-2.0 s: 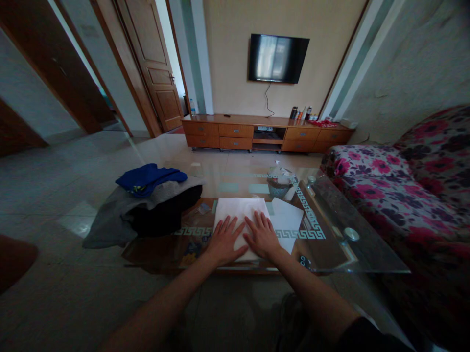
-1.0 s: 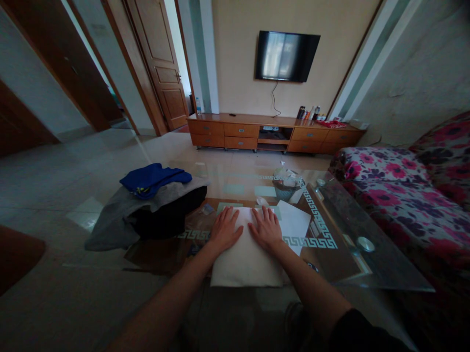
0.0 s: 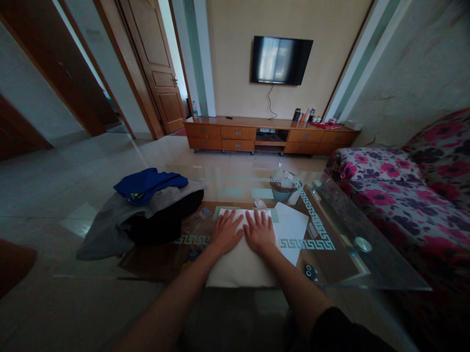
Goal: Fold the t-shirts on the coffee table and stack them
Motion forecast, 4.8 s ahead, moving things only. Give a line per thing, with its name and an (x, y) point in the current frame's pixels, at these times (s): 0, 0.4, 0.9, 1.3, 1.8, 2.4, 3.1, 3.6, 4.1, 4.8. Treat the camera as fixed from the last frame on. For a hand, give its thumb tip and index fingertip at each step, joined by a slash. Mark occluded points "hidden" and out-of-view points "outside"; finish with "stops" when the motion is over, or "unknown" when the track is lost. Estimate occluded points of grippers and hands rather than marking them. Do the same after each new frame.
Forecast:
folded white t-shirt: (244, 244) (244, 246) (244, 243) (245, 240) (244, 242) (245, 238) (331, 242) (354, 241) (360, 239) (360, 241)
left hand: (241, 230)/(243, 217) (240, 236)/(244, 223) (240, 251)/(240, 231) (244, 257)/(241, 233) (240, 262)/(240, 238) (234, 256)/(225, 237) (242, 259)/(238, 248) (242, 258)/(239, 249) (230, 231)/(230, 222) (155, 194)/(151, 188)
right hand: (246, 226)/(248, 212) (244, 235)/(245, 219) (244, 244)/(247, 226) (246, 249)/(248, 231) (245, 255)/(248, 236) (266, 240)/(275, 231) (331, 230)/(340, 226) (324, 228)/(333, 222) (331, 228)/(338, 222) (287, 231)/(286, 226)

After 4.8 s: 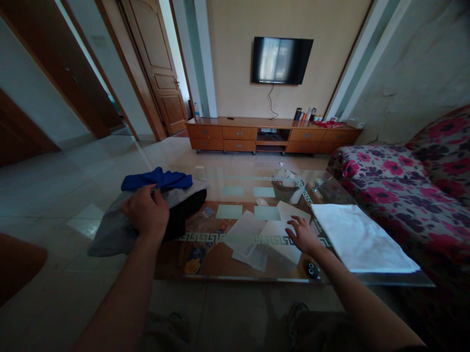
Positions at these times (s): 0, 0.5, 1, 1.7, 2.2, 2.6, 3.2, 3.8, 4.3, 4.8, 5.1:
blue Yantai Marathon t-shirt: (156, 182) (258, 226) (259, 234) (258, 247) (255, 253) (258, 252) (263, 242) (262, 248) (266, 254) (260, 248) (258, 247)
left hand: (160, 192)/(156, 187) (233, 198)/(235, 199) (253, 244)/(252, 230) (244, 246)/(255, 234) (248, 231)/(251, 230) (244, 225)/(243, 225) (195, 207)/(188, 202) (230, 240)/(236, 230) (258, 239)/(258, 244) (217, 234)/(216, 232) (234, 217)/(233, 219)
right hand: (289, 229)/(288, 224) (270, 243)/(266, 226) (268, 239)/(270, 224) (270, 237)/(266, 224) (260, 266)/(261, 225) (284, 224)/(278, 227) (327, 214)/(323, 213) (284, 237)/(277, 228) (268, 251)/(259, 236) (264, 254)/(264, 255) (252, 279)/(250, 269)

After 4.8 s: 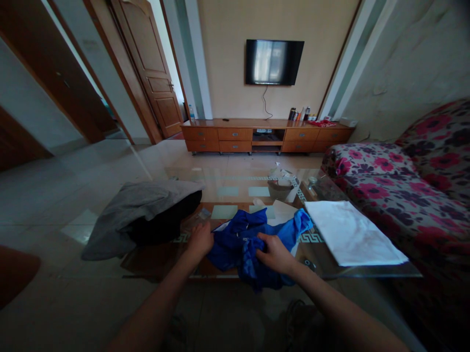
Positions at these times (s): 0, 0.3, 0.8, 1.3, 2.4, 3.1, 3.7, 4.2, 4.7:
blue Yantai Marathon t-shirt: (254, 246) (252, 245) (252, 259) (252, 257) (250, 249) (250, 251) (250, 250) (256, 245) (261, 250)
left hand: (212, 234)/(211, 232) (228, 216)/(227, 218) (245, 234)/(244, 232) (229, 222)/(230, 220) (218, 210)/(218, 212) (218, 214)/(216, 213) (202, 216)/(207, 214) (206, 229)/(205, 223) (134, 204)/(148, 192)
right hand: (257, 252)/(257, 252) (245, 275)/(244, 266) (257, 243)/(251, 231) (265, 234)/(267, 236) (286, 212)/(285, 224) (288, 216)/(285, 215) (284, 229)/(281, 234) (306, 209)/(300, 207) (357, 213)/(352, 206)

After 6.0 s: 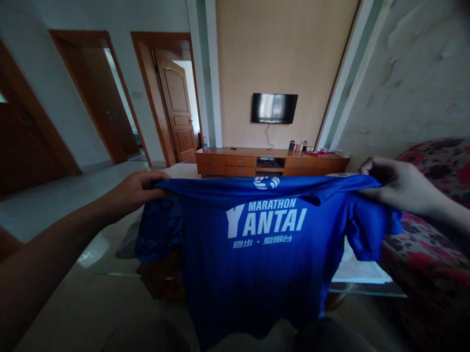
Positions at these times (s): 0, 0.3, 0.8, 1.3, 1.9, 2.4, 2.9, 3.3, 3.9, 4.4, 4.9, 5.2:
blue Yantai Marathon t-shirt: (261, 249) (257, 223) (257, 236) (255, 239) (255, 238) (256, 238) (256, 245) (255, 252) (252, 248) stops
left hand: (172, 193)/(176, 188) (201, 177)/(203, 174) (224, 193)/(223, 194) (229, 200)/(228, 195) (239, 207)/(239, 200) (241, 226)/(239, 218) (236, 243)/(235, 231) (232, 259)/(231, 244) (211, 226)/(202, 225) (207, 219)/(206, 221) (220, 224)/(221, 222) (220, 241)/(229, 230)
right hand: (353, 187)/(362, 179) (315, 179)/(318, 174) (291, 197)/(293, 196) (278, 205)/(282, 200) (269, 205)/(270, 198) (269, 220)/(273, 214) (276, 243)/(281, 231) (276, 256)/(282, 243) (266, 242)/(269, 235) (267, 242)/(270, 235) unknown

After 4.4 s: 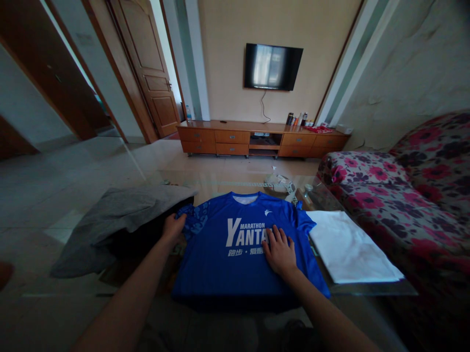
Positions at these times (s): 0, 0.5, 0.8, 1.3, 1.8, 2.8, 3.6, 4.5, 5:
blue Yantai Marathon t-shirt: (248, 247) (249, 247) (250, 248) (250, 247) (250, 248) (250, 248) (244, 252) (244, 256) (244, 257)
left hand: (188, 215)/(186, 217) (204, 222)/(205, 219) (204, 243)/(216, 228) (200, 249)/(210, 241) (205, 246)/(211, 233) (218, 241)/(217, 224) (189, 232)/(188, 225) (191, 246)/(185, 243) (215, 244)/(217, 227)

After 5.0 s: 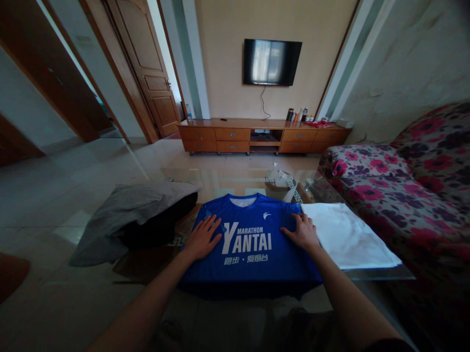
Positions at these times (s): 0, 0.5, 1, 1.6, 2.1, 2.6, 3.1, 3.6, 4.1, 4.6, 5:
blue Yantai Marathon t-shirt: (248, 247) (246, 247) (247, 247) (247, 246) (247, 247) (247, 247) (246, 243) (246, 244) (246, 242) (248, 234) (248, 235)
right hand: (285, 228)/(294, 215) (286, 227)/(285, 226) (295, 221)/(292, 221) (296, 230)/(299, 236) (306, 235)/(307, 239) (275, 233)/(280, 219) unknown

